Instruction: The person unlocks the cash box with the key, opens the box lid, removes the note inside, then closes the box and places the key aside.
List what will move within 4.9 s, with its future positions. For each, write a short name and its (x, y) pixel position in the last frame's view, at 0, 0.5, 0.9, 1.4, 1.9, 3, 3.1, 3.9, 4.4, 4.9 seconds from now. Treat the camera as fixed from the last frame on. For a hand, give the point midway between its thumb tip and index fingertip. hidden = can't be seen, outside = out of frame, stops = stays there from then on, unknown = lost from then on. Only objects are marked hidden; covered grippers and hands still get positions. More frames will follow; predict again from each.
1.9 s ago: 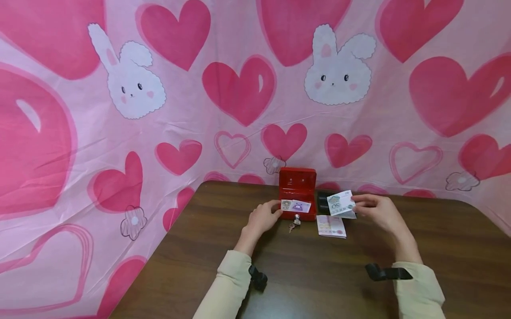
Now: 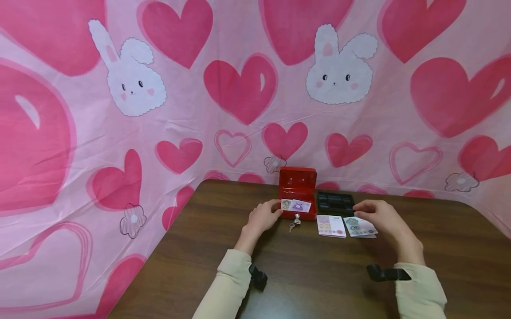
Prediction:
purple banknote: (301, 206) (301, 206) (301, 206) (301, 206) (298, 205) (290, 202) (290, 202) (290, 196) (300, 194) (306, 195)
right hand: (356, 213) (342, 208) (326, 204) (312, 205) (306, 208) (294, 204) (295, 203) (298, 199) (311, 198) (319, 199)

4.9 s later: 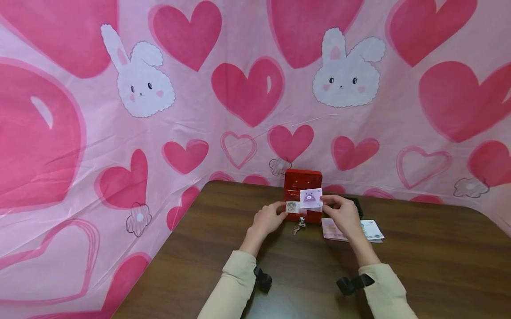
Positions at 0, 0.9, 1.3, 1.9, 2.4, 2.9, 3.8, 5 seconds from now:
purple banknote: (311, 198) (323, 208) (329, 223) (337, 242) stops
right hand: (324, 202) (334, 210) (339, 225) (346, 239) (347, 237) (339, 221) (331, 210) (309, 203)

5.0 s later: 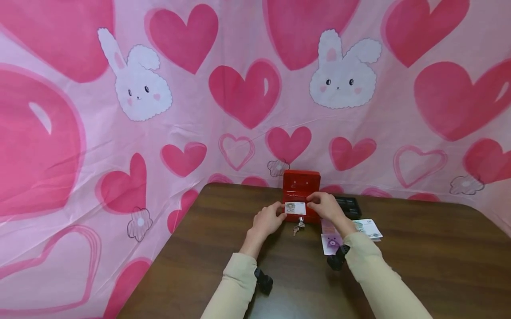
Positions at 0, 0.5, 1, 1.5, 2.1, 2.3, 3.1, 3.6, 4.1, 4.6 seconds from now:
brown and white banknote: (295, 208) (295, 209) (293, 207) (297, 203) (308, 200) (312, 200) (321, 208) (330, 207) (340, 213) (354, 225)
right hand: (309, 203) (305, 208) (301, 210) (306, 203) (319, 199) (323, 199) (333, 204) (343, 206) (354, 209) (367, 221)

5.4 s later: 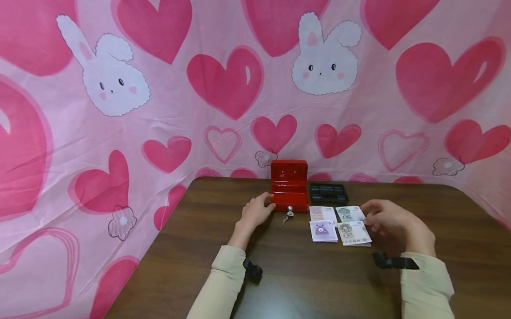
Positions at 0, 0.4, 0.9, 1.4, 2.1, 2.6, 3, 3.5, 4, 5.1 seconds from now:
black coin tray: (328, 193) (328, 193) (328, 193) (328, 190) (329, 192) (329, 185) (327, 184) (319, 187) (303, 189) (290, 194)
right hand: (365, 218) (352, 204) (345, 201) (343, 199) (344, 196) (347, 190) (345, 190) (338, 191) (320, 191) (307, 202)

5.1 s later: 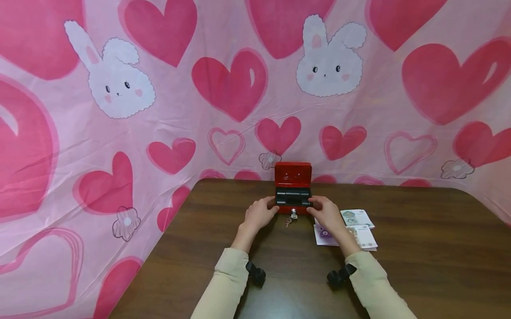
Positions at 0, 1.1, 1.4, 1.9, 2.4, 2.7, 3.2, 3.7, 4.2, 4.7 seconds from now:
red cash box with hinged lid: (293, 188) (293, 188) (293, 188) (292, 187) (293, 188) (293, 191) (293, 196) (292, 198) stops
left hand: (277, 203) (274, 192) (274, 178) (278, 173) (277, 175) (276, 181) (276, 194) (278, 201) stops
right hand: (310, 205) (319, 190) (315, 178) (313, 175) (312, 178) (311, 183) (313, 194) (312, 200) stops

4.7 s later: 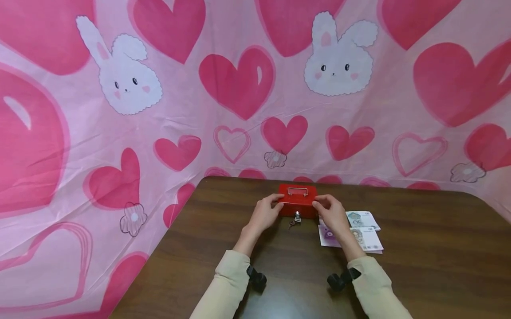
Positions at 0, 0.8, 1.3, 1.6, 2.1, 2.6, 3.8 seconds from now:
right hand: (317, 202) (312, 200) (302, 213) (302, 218) (299, 224) (299, 224) (316, 203)

